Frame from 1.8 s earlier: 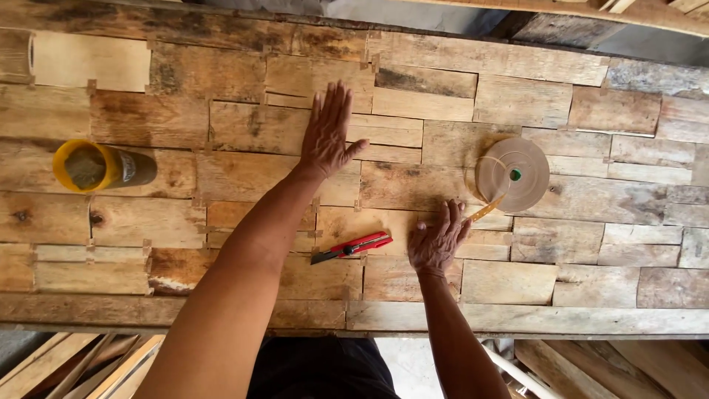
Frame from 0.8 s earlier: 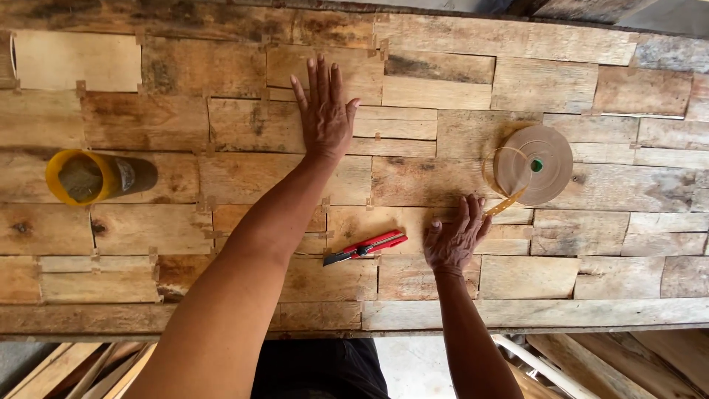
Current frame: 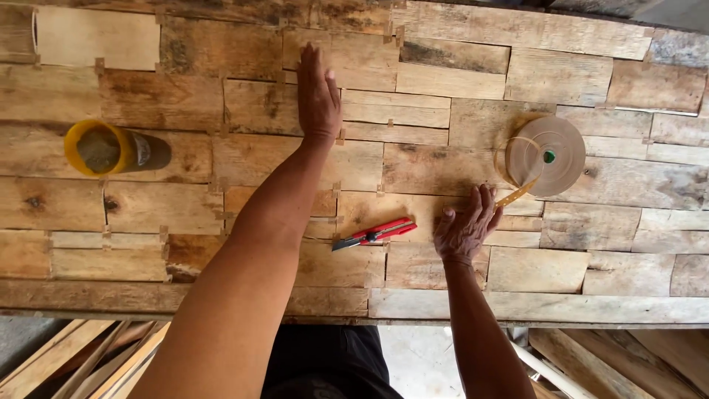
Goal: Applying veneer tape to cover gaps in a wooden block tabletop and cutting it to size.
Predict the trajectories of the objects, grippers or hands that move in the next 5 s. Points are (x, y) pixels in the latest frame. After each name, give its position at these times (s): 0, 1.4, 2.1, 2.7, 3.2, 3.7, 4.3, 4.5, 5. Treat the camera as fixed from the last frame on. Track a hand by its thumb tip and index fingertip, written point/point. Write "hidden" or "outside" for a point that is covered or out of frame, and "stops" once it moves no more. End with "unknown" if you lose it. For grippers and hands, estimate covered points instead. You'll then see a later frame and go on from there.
red utility knife: (376, 233) (376, 233) (375, 251) (405, 232) (359, 215) (361, 215) (396, 229) (372, 222) (357, 211)
left hand: (331, 71)/(316, 44) (321, 218)/(313, 194) (355, 270)/(340, 223) (351, 290)/(328, 251) (347, 292)/(324, 249) (341, 304)/(325, 253) (336, 306)/(325, 254) stops
right hand: (449, 204)/(476, 187) (454, 206)/(467, 187) (392, 248)/(386, 237) (392, 233)/(390, 234) (348, 225)/(353, 220) (350, 225)/(356, 217) (382, 235)/(386, 226) (359, 228)/(365, 216) (348, 222)/(356, 213)

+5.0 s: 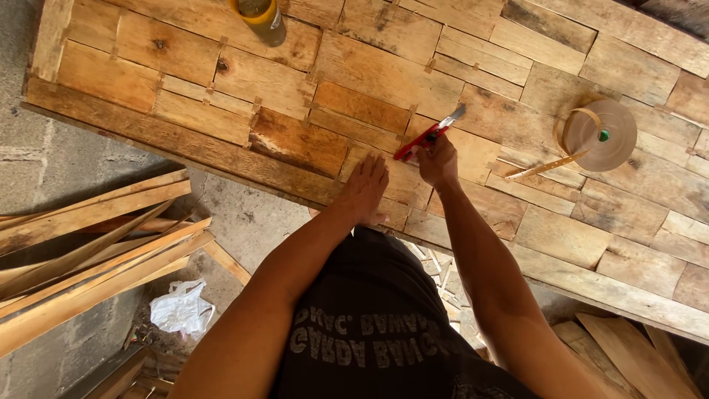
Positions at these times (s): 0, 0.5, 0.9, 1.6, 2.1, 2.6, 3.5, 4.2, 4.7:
red utility knife: (430, 134) (481, 139) (476, 148) (436, 119) (439, 121) (435, 120) (442, 121) (449, 121) (435, 115)
left hand: (385, 221)/(386, 166) (398, 194)/(393, 148) (396, 194)/(391, 150) (397, 203)/(388, 152) (395, 205)/(388, 155) (394, 207)/(388, 154) (390, 210)/(389, 157) stops
right hand: (414, 148)/(423, 142) (460, 145)/(467, 141) (457, 155)/(464, 149) (416, 131)/(421, 126) (417, 130)/(420, 127) (416, 130)/(423, 125) (423, 129)/(427, 126) (430, 126)/(437, 122) (421, 124)/(428, 120)

